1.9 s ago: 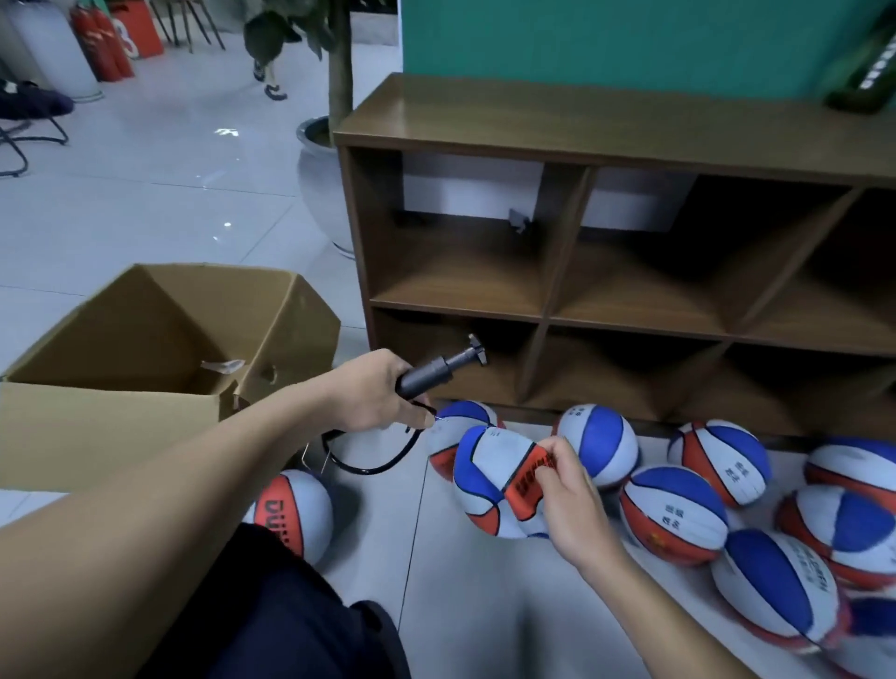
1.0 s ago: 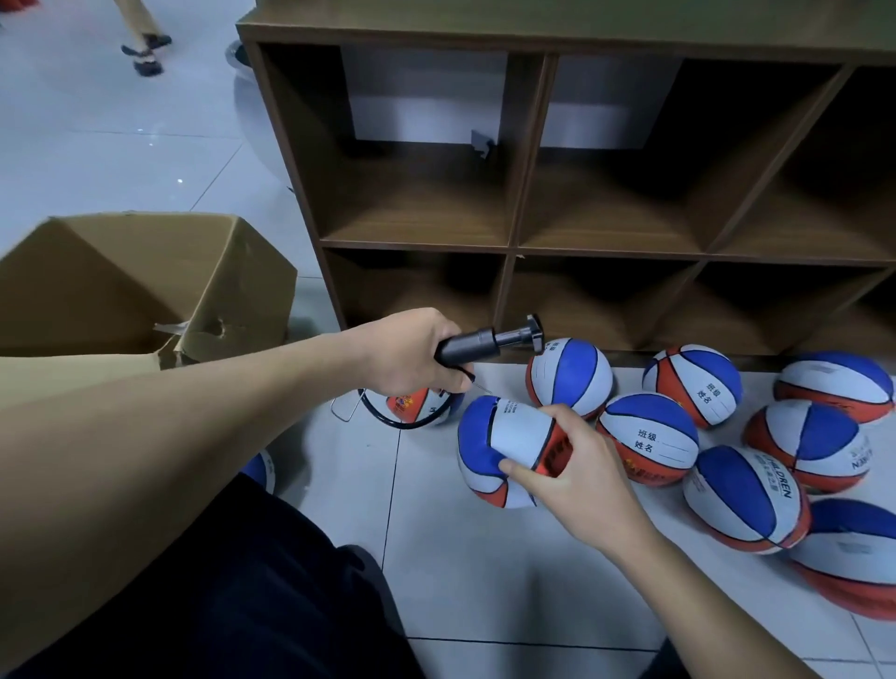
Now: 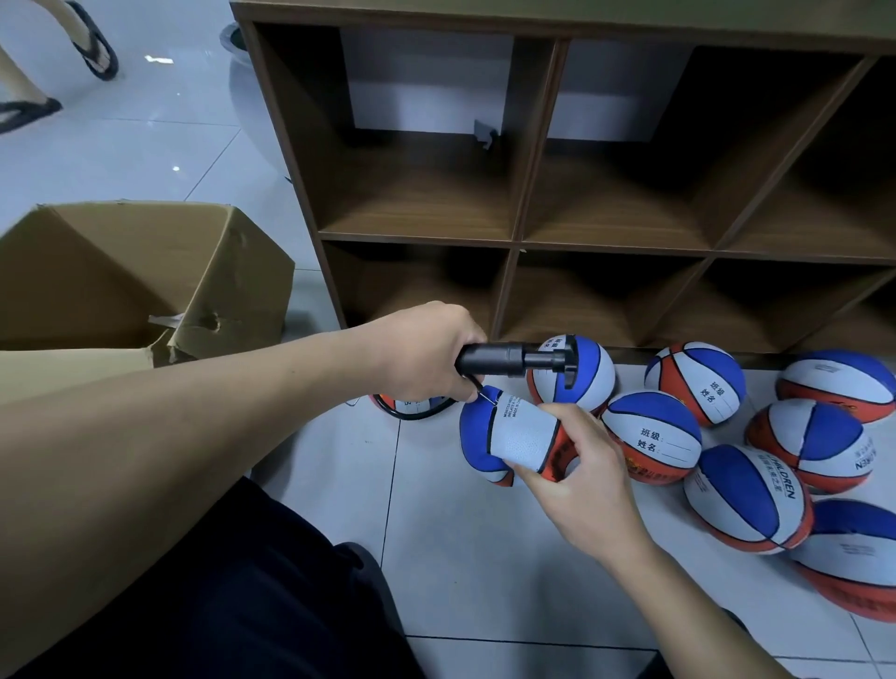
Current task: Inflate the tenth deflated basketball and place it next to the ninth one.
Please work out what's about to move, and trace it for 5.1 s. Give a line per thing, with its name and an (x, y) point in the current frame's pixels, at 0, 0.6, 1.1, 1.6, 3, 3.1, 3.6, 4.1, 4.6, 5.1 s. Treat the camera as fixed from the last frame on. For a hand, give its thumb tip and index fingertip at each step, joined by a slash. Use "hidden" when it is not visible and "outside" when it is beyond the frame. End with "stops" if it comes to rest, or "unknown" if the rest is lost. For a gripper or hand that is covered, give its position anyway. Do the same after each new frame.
black hand pump with hose: (483, 360) (502, 367) (499, 368) (494, 385) (517, 452) (526, 457) (502, 450) (535, 465) (533, 461) (527, 459)
red, white and blue basketball: (512, 438) (516, 436) (522, 440) (528, 474) (546, 518) (544, 521) (557, 521) (551, 521) (572, 535) (579, 550)
left hand: (472, 392)/(464, 379) (499, 407)/(479, 393) (504, 409)/(485, 391) (496, 412)/(486, 408) (510, 456)/(496, 453) (517, 462)/(500, 459) (486, 453)/(468, 455) (508, 460)/(495, 464) (510, 460)/(493, 462) (502, 457)/(486, 462)
right hand: (512, 465)/(530, 419) (508, 448)/(527, 405) (514, 448)/(534, 406) (535, 480)/(546, 460) (565, 441)/(567, 461) (563, 440)/(569, 466) (635, 439)/(638, 469) (606, 454)/(609, 482) (613, 451)/(615, 480) (641, 455)/(645, 485)

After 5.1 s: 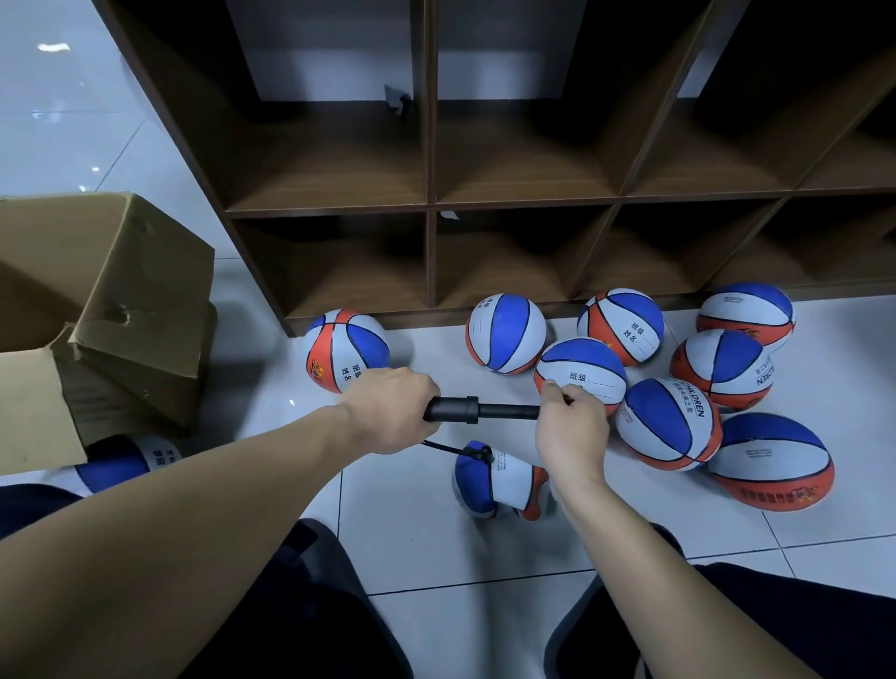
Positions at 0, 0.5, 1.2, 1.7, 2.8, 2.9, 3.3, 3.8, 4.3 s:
black hand pump with hose: (451, 409) (477, 424) (449, 411) (480, 413) (480, 417) (483, 419) (475, 414) (466, 414) (483, 421)
red, white and blue basketball: (500, 483) (493, 551) (472, 547) stops
left hand: (428, 411)/(413, 417) (464, 428)/(446, 433) (435, 413)/(414, 422) (462, 412)/(448, 417) (464, 418)/(442, 425) (468, 421)/(445, 427) (461, 420)/(440, 424) (451, 417)/(433, 424) (467, 423)/(447, 427)
right hand: (554, 391)/(556, 416) (513, 385)/(513, 420) (575, 388)/(581, 413) (520, 385)/(516, 411) (531, 395)/(534, 417) (523, 394)/(522, 418) (535, 385)/(544, 411) (552, 395)/(561, 415) (524, 395)/(524, 421)

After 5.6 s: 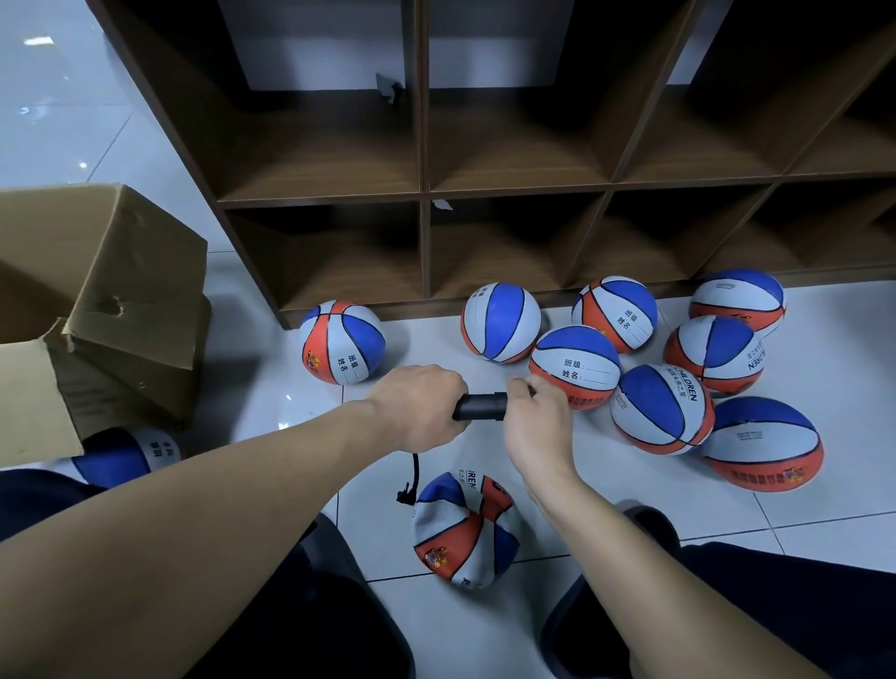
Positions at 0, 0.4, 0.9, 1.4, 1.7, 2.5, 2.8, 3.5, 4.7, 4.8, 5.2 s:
black hand pump with hose: (477, 407) (470, 405) (447, 398) (474, 406) (466, 406) (455, 403) (473, 407) (432, 410) (433, 399) (441, 401) (470, 411)
left hand: (462, 409)/(446, 413) (456, 408)/(438, 412) (433, 405)/(415, 410) (457, 408)/(438, 413) (454, 410)/(434, 414) (444, 408)/(423, 414) (462, 412)/(438, 415) (419, 420)/(396, 419) (423, 409)/(403, 414) (429, 408)/(410, 415) (455, 413)/(434, 419)
right hand: (519, 382)/(520, 406) (525, 384)/(531, 404) (567, 378)/(573, 398) (513, 378)/(510, 405) (506, 380)/(507, 406) (539, 381)/(545, 405) (513, 384)/(511, 408) (556, 396)/(572, 413) (566, 384)/(578, 400) (566, 388)/(575, 403) (526, 392)/(526, 416)

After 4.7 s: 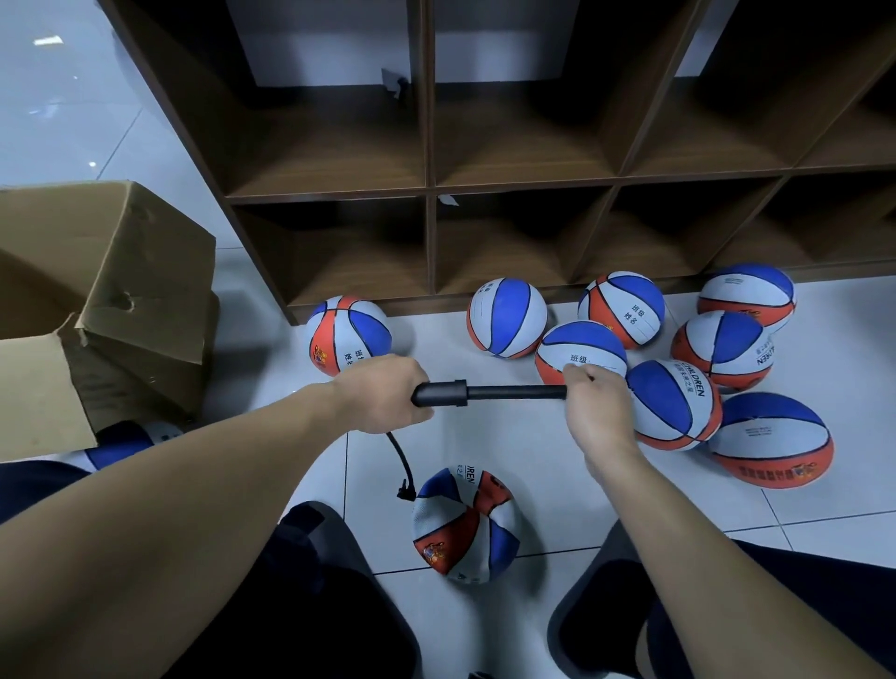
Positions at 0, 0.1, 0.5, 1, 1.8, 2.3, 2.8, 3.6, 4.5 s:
black hand pump with hose: (440, 393) (447, 395) (476, 405) (473, 400) (479, 403) (464, 392) (474, 398) (443, 390) (469, 402)
left hand: (429, 403)/(409, 408) (435, 403)/(416, 409) (461, 407)/(441, 413) (460, 407)/(437, 411) (468, 408)/(443, 414) (454, 405)/(430, 407) (463, 404)/(441, 411) (431, 400)/(410, 404) (468, 408)/(436, 410)
right hand: (573, 378)/(584, 394) (572, 383)/(582, 397) (532, 387)/(532, 410) (533, 376)/(535, 401) (524, 380)/(521, 403) (554, 366)/(566, 386) (547, 372)/(549, 397) (571, 376)/(575, 384) (514, 382)/(514, 405)

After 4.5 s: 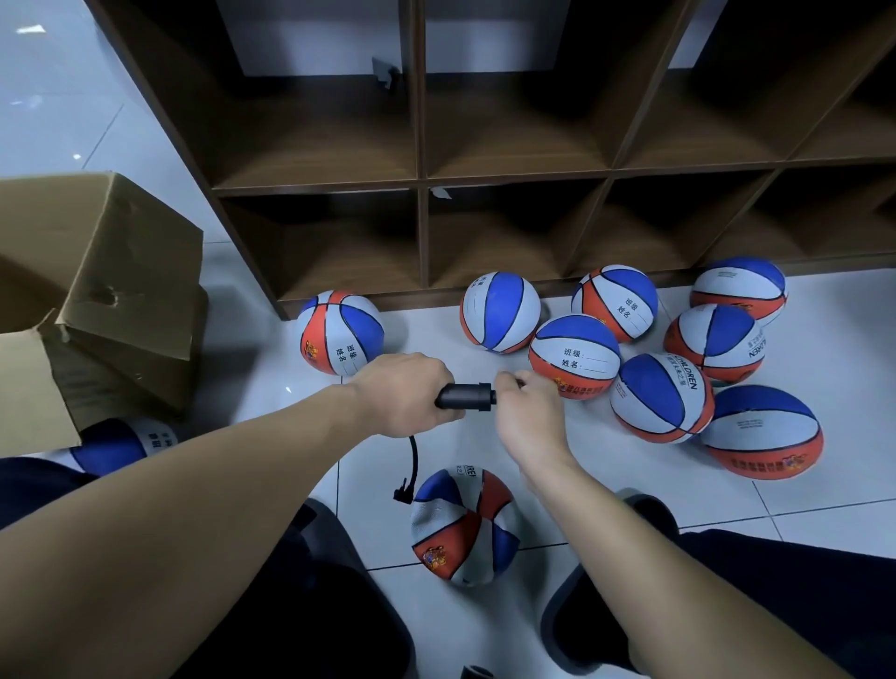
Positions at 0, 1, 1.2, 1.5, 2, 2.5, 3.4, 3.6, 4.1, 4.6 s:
black hand pump with hose: (462, 396) (474, 396) (472, 397) (441, 383) (460, 396) (471, 395) (471, 401) (470, 400) (437, 386) (472, 398)
left hand: (461, 403)/(429, 405) (464, 399)/(441, 403) (462, 399)/(439, 402) (430, 389)/(409, 395) (451, 398)/(427, 404) (464, 400)/(438, 403) (460, 404)/(436, 406) (460, 404)/(436, 406) (429, 393)/(404, 397) (460, 400)/(435, 404)
right hand: (508, 376)/(508, 400) (515, 375)/(512, 398) (513, 376)/(513, 399) (559, 365)/(571, 383) (530, 387)/(539, 401) (509, 369)/(508, 395) (515, 377)/(510, 405) (514, 373)/(509, 401) (558, 367)/(558, 394) (523, 377)/(516, 401)

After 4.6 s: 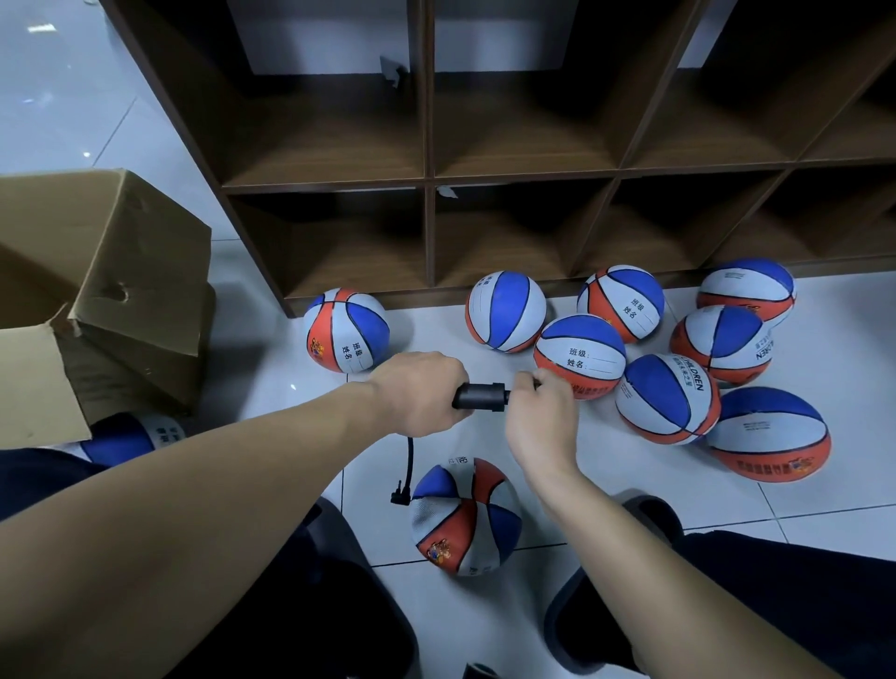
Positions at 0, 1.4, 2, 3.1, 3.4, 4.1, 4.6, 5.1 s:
black hand pump with hose: (477, 396) (478, 397) (458, 390) (472, 398) (460, 389) (474, 396) (470, 396) (441, 386)
left hand: (466, 398)/(441, 402) (465, 401)/(444, 405) (444, 397)/(424, 399) (462, 400)/(438, 403) (447, 397)/(429, 399) (465, 397)/(440, 402) (457, 400)/(435, 403) (430, 396)/(410, 401)
right hand: (529, 376)/(522, 400) (518, 375)/(509, 397) (540, 373)/(549, 389) (512, 375)/(512, 401) (544, 371)/(554, 388) (513, 372)/(516, 398) (510, 370)/(519, 399) (553, 363)/(552, 386)

